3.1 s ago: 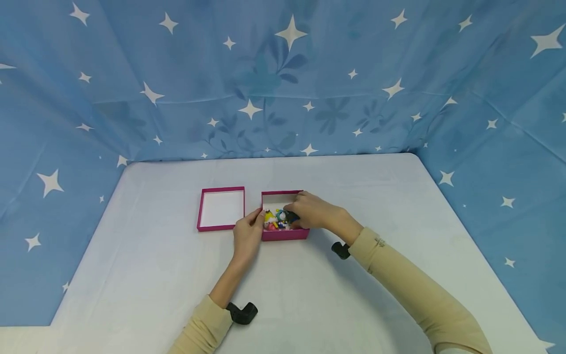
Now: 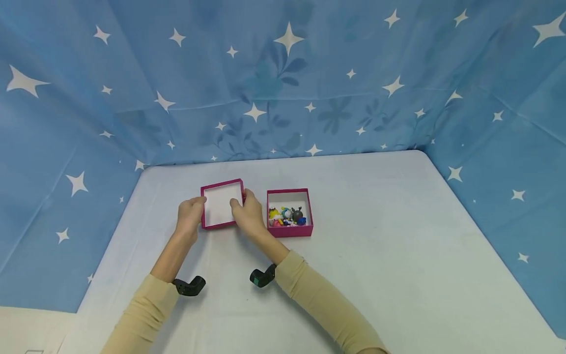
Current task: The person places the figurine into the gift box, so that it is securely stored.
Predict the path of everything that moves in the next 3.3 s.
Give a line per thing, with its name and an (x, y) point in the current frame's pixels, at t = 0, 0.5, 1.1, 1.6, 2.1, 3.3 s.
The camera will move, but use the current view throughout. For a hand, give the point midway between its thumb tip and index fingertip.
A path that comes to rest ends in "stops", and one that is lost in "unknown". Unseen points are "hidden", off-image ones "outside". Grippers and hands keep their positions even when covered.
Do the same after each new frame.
magenta gift box lid with white interior: (222, 204) (222, 190) (227, 170) (237, 168) (258, 171) (289, 202)
left hand: (206, 198) (203, 180) (207, 167) (213, 164) (239, 169) (274, 211)
right hand: (243, 194) (245, 183) (254, 167) (263, 164) (284, 169) (314, 211)

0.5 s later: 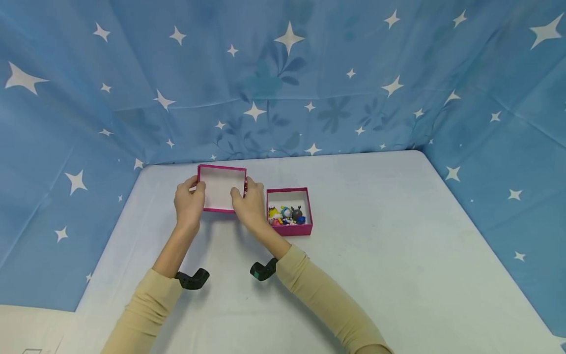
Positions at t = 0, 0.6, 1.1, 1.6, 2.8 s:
magenta gift box lid with white interior: (222, 189) (227, 169) (237, 167) (259, 170) (289, 201)
left hand: (203, 179) (207, 166) (214, 163) (239, 168) (274, 210)
right hand: (245, 182) (255, 166) (264, 163) (284, 169) (314, 210)

